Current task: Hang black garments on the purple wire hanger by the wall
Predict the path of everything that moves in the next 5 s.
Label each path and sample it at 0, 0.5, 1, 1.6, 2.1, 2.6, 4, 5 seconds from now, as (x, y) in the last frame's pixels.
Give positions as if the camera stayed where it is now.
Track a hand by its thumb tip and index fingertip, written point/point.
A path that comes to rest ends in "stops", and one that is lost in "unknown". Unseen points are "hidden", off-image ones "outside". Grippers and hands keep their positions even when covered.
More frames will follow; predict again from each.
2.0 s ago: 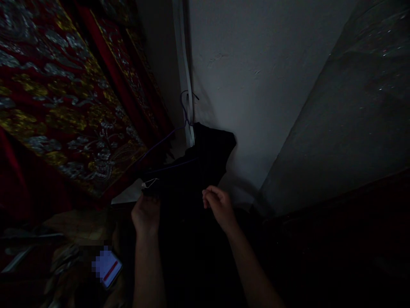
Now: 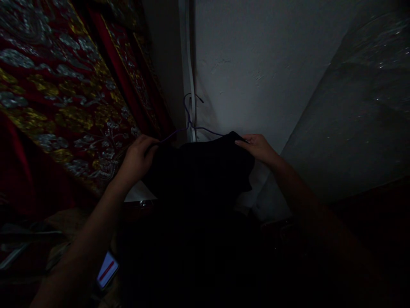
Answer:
black short-sleeved garment: (195, 201) (205, 204) (196, 199) (181, 206) (196, 228) (189, 194) (184, 197) (194, 199)
purple wire hanger: (192, 135) (194, 136) (192, 132) (165, 155) (182, 174) (211, 126) (198, 134) (198, 134)
left hand: (158, 147)/(163, 145) (167, 139)/(170, 131) (161, 142)/(161, 145) (172, 151)/(175, 156) (201, 169)/(197, 189) (149, 170)/(165, 172) (170, 211)/(167, 209) (199, 196)/(200, 189)

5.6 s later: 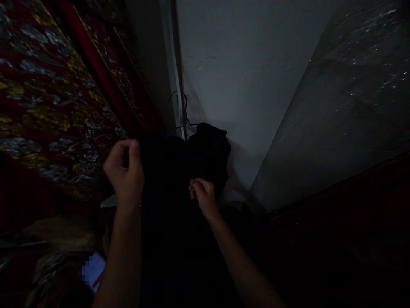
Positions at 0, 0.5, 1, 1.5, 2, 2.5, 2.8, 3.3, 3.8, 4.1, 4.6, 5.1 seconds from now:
black short-sleeved garment: (176, 197) (186, 218) (193, 242) (184, 226) (187, 214) (198, 197) (198, 197) (202, 192) (180, 223) (177, 221) (191, 196) (189, 189)
purple wire hanger: (184, 132) (184, 132) (184, 132) (184, 132) (196, 138) (186, 133) (183, 134) (193, 121) (147, 196) (129, 169) (181, 134) (177, 137)
left hand: (135, 144)/(139, 149) (152, 192)/(153, 200) (183, 205)/(191, 200) (156, 204)/(155, 206) (159, 149)/(162, 142) (148, 142)/(149, 140) (162, 137)/(165, 132) (173, 140)/(179, 121) (160, 203)/(167, 204) (136, 164)/(141, 159) (181, 194)/(186, 185) (189, 210)/(173, 196)
right hand: (191, 179)/(190, 190) (196, 197)/(199, 204) (195, 209)/(196, 213) (210, 164)/(209, 166) (214, 174)/(204, 168) (237, 139)/(238, 141) unknown

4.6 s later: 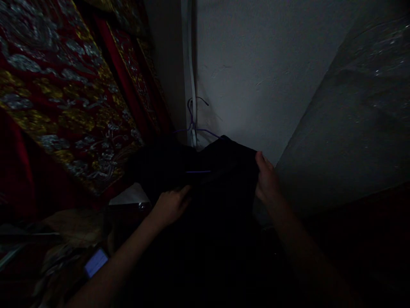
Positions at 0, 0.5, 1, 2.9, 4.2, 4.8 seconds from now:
black short-sleeved garment: (199, 201) (196, 194) (196, 195) (185, 196) (193, 230) (193, 251)
left hand: (189, 199)/(193, 189) (195, 215)/(180, 199) (196, 219)/(190, 209) (135, 154)/(137, 154) (170, 188)/(176, 189) (193, 200)/(194, 196)
right hand: (257, 149)/(247, 150) (197, 207)/(200, 215) (193, 212)/(198, 222) (193, 201)/(196, 212) (191, 209)/(194, 202) (193, 204)/(189, 201)

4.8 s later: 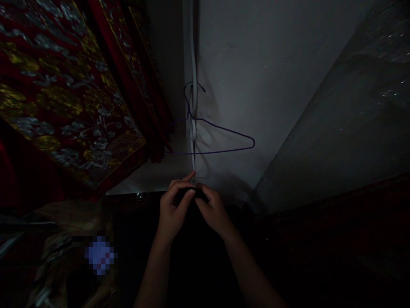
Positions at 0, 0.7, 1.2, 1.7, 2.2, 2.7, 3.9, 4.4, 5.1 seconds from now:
black short-sleeved garment: (192, 240) (190, 221) (194, 213) (197, 201) (198, 194) (195, 191) (201, 182) (190, 187) (190, 192)
purple wire hanger: (195, 135) (195, 135) (196, 136) (196, 131) (194, 129) (189, 125) (220, 112) (194, 127) (194, 127)
left hand: (192, 190)/(194, 187) (164, 199)/(163, 199) (145, 158)/(151, 155) (167, 134)/(170, 137) (162, 130)/(163, 131) (162, 131)/(163, 130) unknown
right hand: (192, 195)/(188, 192) (208, 158)/(203, 152) (220, 151)/(227, 159) (233, 145)/(235, 130) unknown

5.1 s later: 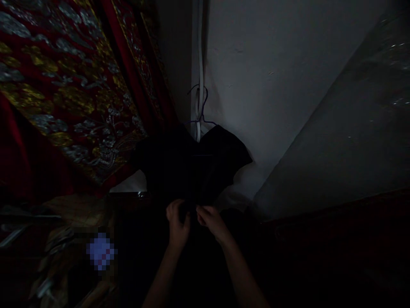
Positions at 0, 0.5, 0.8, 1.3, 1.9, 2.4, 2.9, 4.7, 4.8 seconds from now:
black short-sleeved garment: (192, 192) (200, 189) (202, 194) (200, 196) (189, 207) (196, 242) (198, 219) (199, 194) (202, 190)
purple wire hanger: (201, 131) (201, 131) (201, 131) (201, 131) (201, 131) (201, 131) (201, 131) (203, 125) (208, 124)
left hand: (187, 210)/(181, 202) (201, 208)/(202, 211) (198, 179)/(198, 171) (198, 140)/(199, 144) (154, 180)/(156, 181) (198, 191)/(201, 187) (185, 200)/(186, 200) (169, 129)/(169, 131) (175, 125)/(179, 126)
right hand: (195, 203)/(201, 220) (209, 150)/(212, 160) (202, 145)/(203, 158) (203, 155)/(203, 169) (202, 189)/(204, 204) (199, 200)/(198, 206) (209, 150)/(208, 155) (261, 136)/(246, 140) (258, 136)/(244, 146)

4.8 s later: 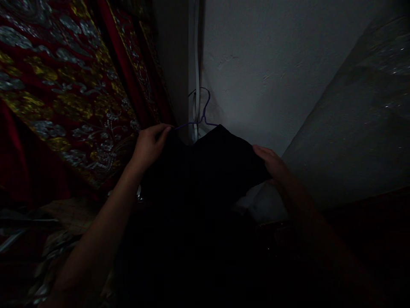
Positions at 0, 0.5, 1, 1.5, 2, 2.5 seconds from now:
black short-sleeved garment: (199, 192) (193, 217) (186, 220) (193, 192) (194, 187) (197, 199)
purple wire hanger: (202, 128) (185, 149) (161, 160) (184, 124) (192, 120) (194, 135)
left hand: (172, 129)/(176, 129) (181, 144)/(190, 151) (149, 152)/(152, 147) (170, 174)/(159, 170) (178, 166)/(180, 171) (177, 177)/(175, 180)
right hand: (254, 139)/(241, 149) (217, 233)/(214, 228) (218, 161)/(218, 172) (239, 120)/(237, 131) (251, 122)/(247, 133) (250, 149)/(245, 152)

